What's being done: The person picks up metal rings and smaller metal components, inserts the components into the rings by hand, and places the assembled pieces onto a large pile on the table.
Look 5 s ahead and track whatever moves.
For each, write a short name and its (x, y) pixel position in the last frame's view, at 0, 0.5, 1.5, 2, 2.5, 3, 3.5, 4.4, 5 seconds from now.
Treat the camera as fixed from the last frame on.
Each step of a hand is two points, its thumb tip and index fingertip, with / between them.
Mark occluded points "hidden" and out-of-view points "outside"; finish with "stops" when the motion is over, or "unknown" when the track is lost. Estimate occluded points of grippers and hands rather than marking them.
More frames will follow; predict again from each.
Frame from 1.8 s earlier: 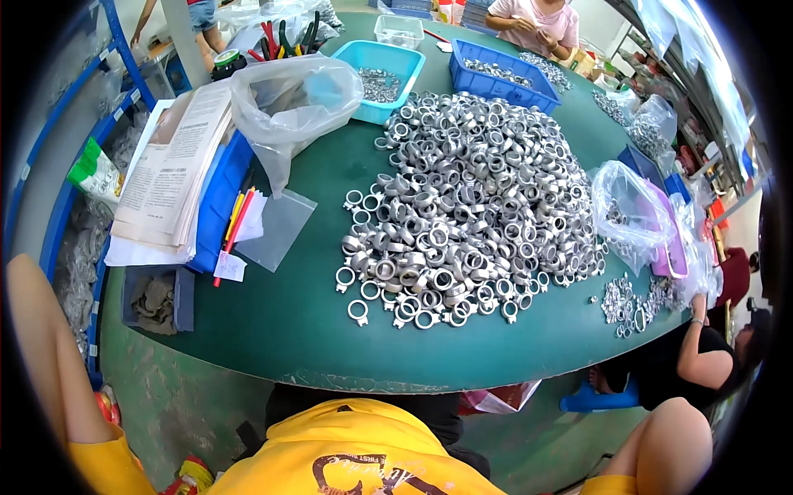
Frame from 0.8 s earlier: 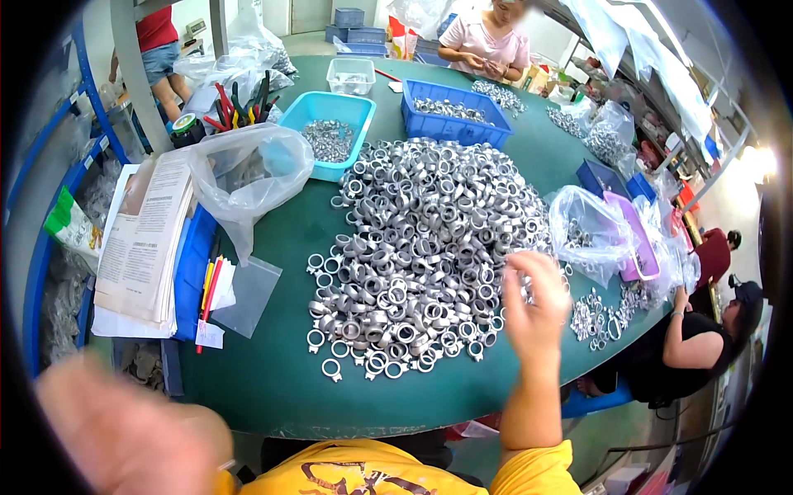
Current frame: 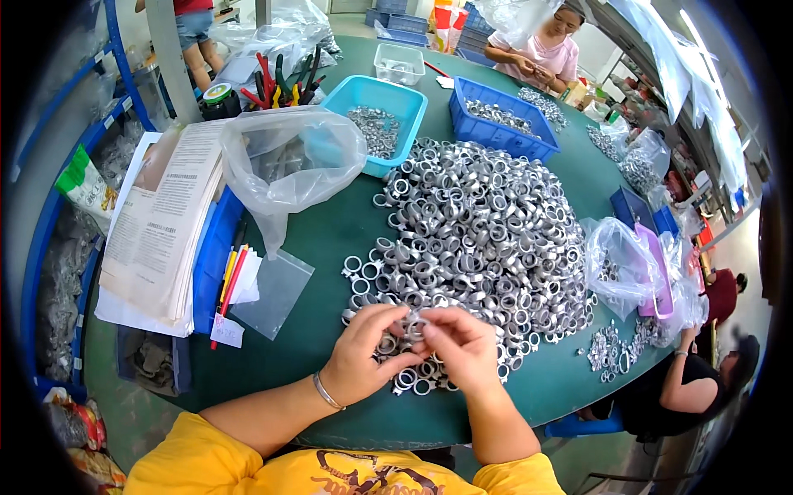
silver metal ring: (414, 325) (414, 332) (403, 334) (408, 332) (402, 308) (406, 312) (404, 319) (404, 328) (415, 326)
left hand: (414, 353)/(406, 307) (405, 343)/(405, 311) (395, 337)/(394, 325) (400, 344)/(409, 317) (389, 316)/(398, 294) (393, 318)/(402, 296) (393, 323)/(400, 303) (390, 325)/(401, 310) (403, 331)/(413, 320)
right hand: (430, 328)/(425, 312) (428, 333)/(417, 320) (414, 343)/(425, 319) (419, 339)/(423, 331) (439, 259)/(442, 256) (431, 312)/(427, 305) (428, 327)/(422, 320) (620, 256)/(626, 251) (420, 333)/(426, 322)

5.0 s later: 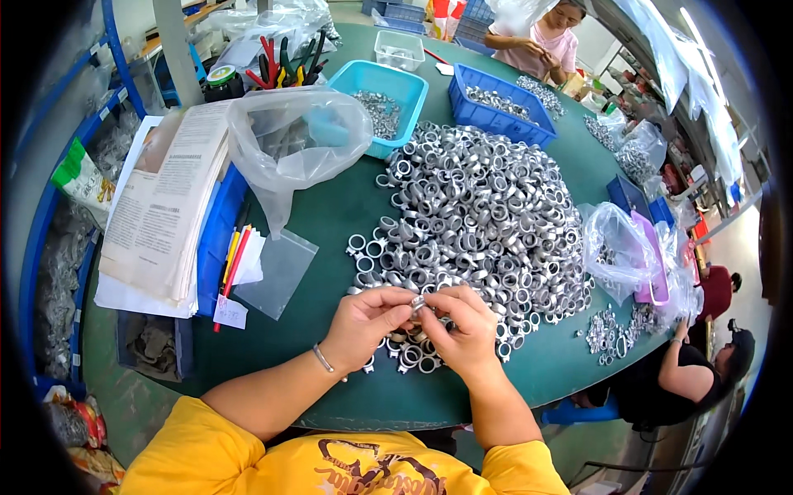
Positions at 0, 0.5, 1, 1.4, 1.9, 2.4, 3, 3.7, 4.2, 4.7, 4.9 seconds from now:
silver metal ring: (418, 303) (421, 316) (423, 322) hidden hidden hidden hidden hidden hidden hidden hidden
left hand: (406, 309)/(415, 297) (411, 323)/(417, 308) (414, 328)/(415, 312) (412, 329)/(420, 311) (409, 328)/(416, 312) (420, 344)/(420, 299) (410, 346)/(421, 311) (417, 402)/(422, 399) (416, 405)/(419, 401) (418, 408)/(420, 403) (414, 402)/(418, 399)
right hand: (423, 310)/(429, 299) (428, 313)/(430, 303) (427, 315)/(427, 306) (613, 245)/(615, 236) (453, 316)/(466, 279) (384, 367)/(393, 330) (498, 321)/(506, 318) (431, 409)/(446, 395) (431, 404)/(448, 390) (440, 397)/(433, 384) (425, 409)/(432, 391)

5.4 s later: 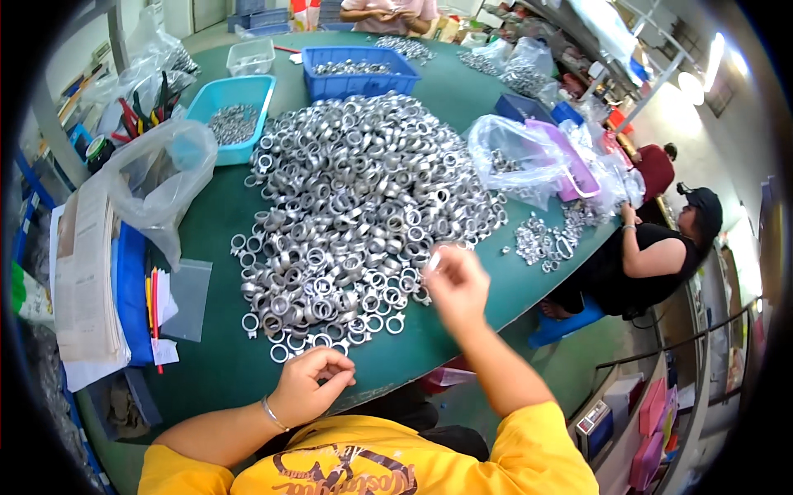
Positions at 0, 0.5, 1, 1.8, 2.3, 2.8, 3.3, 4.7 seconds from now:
silver metal ring: (395, 324) (395, 324) (382, 345) (357, 366) (356, 366) (360, 359) (357, 359) (324, 362)
left hand: (347, 375)/(348, 369) (330, 350)/(335, 346) (349, 372)/(351, 362) (359, 383)/(359, 375) (357, 379)/(356, 371) (347, 368)/(348, 361) (349, 369)/(355, 355) (345, 369)/(349, 360)
right hand: (427, 269)/(435, 256) (463, 239)/(461, 232) (395, 344)/(392, 334) (384, 350)/(371, 339) (370, 373)/(367, 354) (378, 374)/(385, 341) (368, 374)/(377, 348) (379, 323)/(377, 316)

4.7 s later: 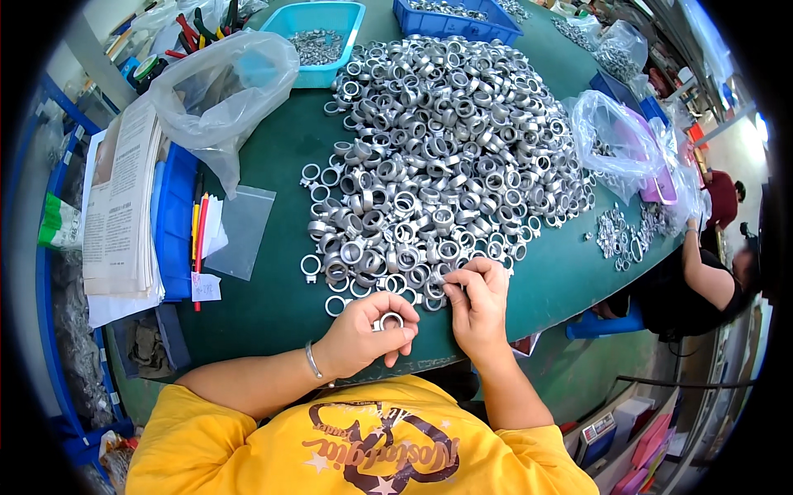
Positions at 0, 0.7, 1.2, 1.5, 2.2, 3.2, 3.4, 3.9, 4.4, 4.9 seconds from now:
right hand: (452, 286)/(453, 278) (417, 332)/(423, 323) (439, 318)/(432, 308) (423, 342)/(430, 313) (425, 341)/(453, 305) (424, 327)/(432, 318) (424, 329)/(430, 321) (424, 334)/(435, 325) (426, 332)/(455, 315) (424, 333)/(456, 316)

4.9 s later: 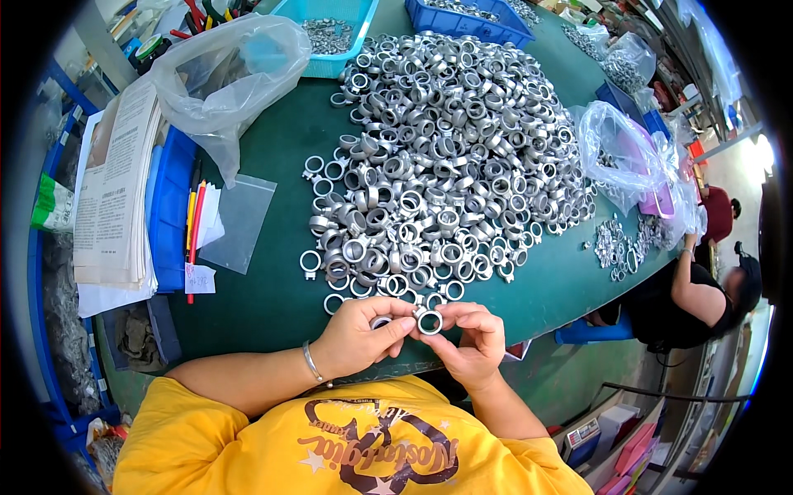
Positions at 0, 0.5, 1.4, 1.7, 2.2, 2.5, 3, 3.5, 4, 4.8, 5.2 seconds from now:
silver metal ring: (429, 322) (428, 323) (428, 327) (426, 330) (609, 180) hidden hidden hidden hidden hidden hidden
silver metal ring: (454, 290) (454, 290) (454, 290) (454, 290) (454, 290) (454, 290) (445, 310) (423, 325) (426, 331) stops
left hand: (411, 321)/(421, 316) (414, 325)/(420, 316) (415, 336)/(419, 324) (413, 338)/(417, 326) (407, 324)/(406, 319) (400, 316)/(399, 315) (413, 329)/(415, 321) (415, 335)/(414, 327) (414, 344)/(415, 336) (416, 333)/(416, 326) (413, 334)/(412, 325)
right hand: (423, 334)/(456, 319) (423, 334)/(452, 320) (429, 329)/(441, 318) (428, 330)/(438, 320) (609, 185)/(610, 176) (509, 261)/(509, 257) (447, 322)/(451, 316) (420, 340)/(424, 332) (434, 342)/(436, 323) (439, 343)/(460, 314) (439, 341)/(457, 314)

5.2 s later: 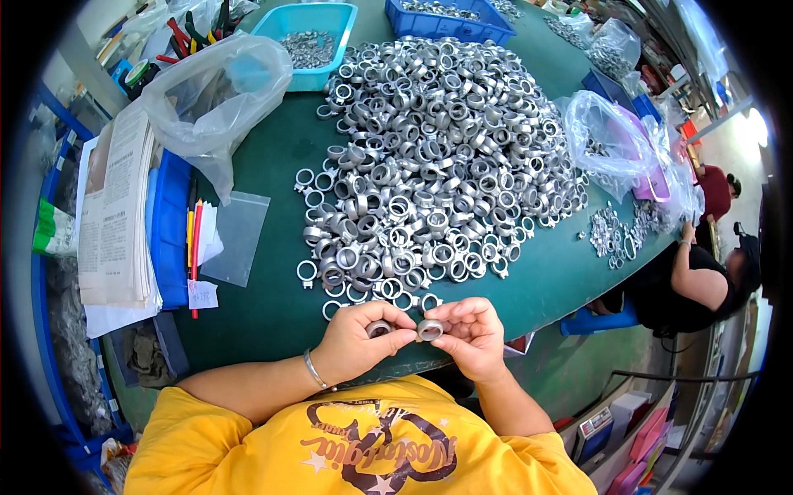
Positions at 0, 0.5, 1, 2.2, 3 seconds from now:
silver metal ring: (430, 330) (537, 210) hidden hidden hidden
silver metal ring: (429, 302) (429, 302) (429, 303) (425, 325) (422, 328)
left hand: (412, 335)/(411, 326) (404, 328)/(399, 322) (401, 321)/(399, 318) (413, 337)/(416, 329) (410, 334)/(412, 325)
right hand: (438, 340)/(454, 313) (538, 212)/(536, 203) (458, 294)/(459, 286) (423, 340)/(428, 312) (421, 340)/(428, 319)

